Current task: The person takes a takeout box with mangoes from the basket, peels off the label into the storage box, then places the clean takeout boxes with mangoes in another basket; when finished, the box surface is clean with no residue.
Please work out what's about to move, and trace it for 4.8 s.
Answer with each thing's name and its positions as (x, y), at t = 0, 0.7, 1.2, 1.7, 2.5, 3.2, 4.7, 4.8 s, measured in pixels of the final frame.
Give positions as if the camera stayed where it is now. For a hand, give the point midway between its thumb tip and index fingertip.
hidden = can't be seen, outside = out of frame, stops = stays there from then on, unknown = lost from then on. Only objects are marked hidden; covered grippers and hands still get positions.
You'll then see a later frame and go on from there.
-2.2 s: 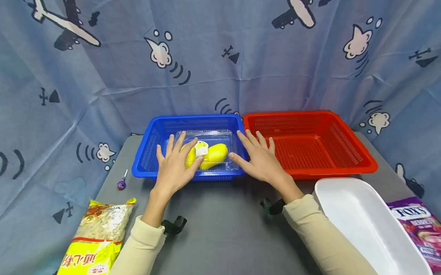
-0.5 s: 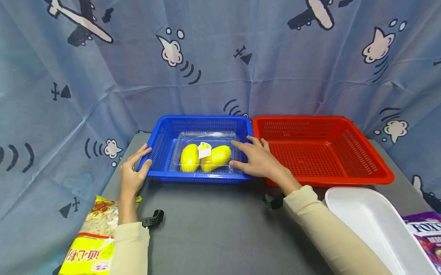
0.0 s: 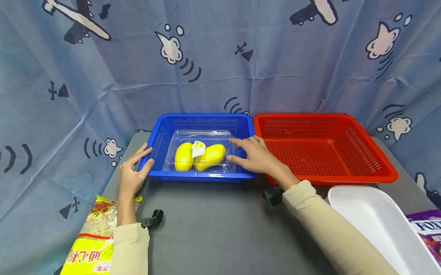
clear plastic takeout box with mangoes: (200, 152) (200, 151) (201, 150) (207, 146) (212, 140) (226, 139) (266, 216) (270, 221)
white and yellow sticker label: (198, 148) (198, 148) (197, 148) (200, 146) (207, 137) (222, 136) (261, 216) (265, 220)
right hand: (235, 150) (231, 143) (229, 143) (233, 140) (245, 135) (265, 135) (313, 211) (317, 215)

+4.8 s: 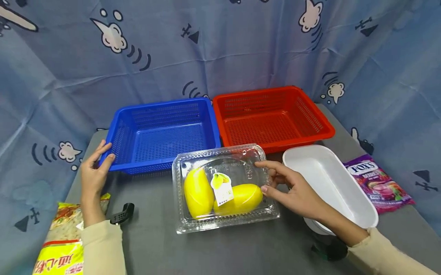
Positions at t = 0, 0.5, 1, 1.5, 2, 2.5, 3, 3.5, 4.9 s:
clear plastic takeout box with mangoes: (225, 188) (230, 194) stops
left hand: (121, 149) (120, 149) (120, 149) (120, 149) (120, 148) (116, 140) (183, 154) (218, 184) (215, 185)
right hand: (265, 176) (265, 183) (263, 182) (263, 183) (264, 182) (267, 173) (254, 156) (238, 167) (230, 185)

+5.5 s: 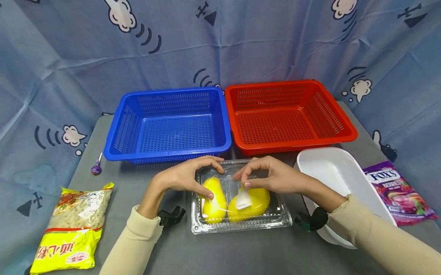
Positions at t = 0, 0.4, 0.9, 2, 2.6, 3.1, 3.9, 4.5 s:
white and yellow sticker label: (243, 198) (282, 171) (322, 170) (320, 177) stops
left hand: (225, 186) (226, 186) (227, 188) (229, 188) (228, 189) (224, 185) (223, 177) (228, 180)
right hand: (251, 184) (290, 160) (331, 166) (321, 174) (324, 181) (326, 181) (336, 160) (347, 127)

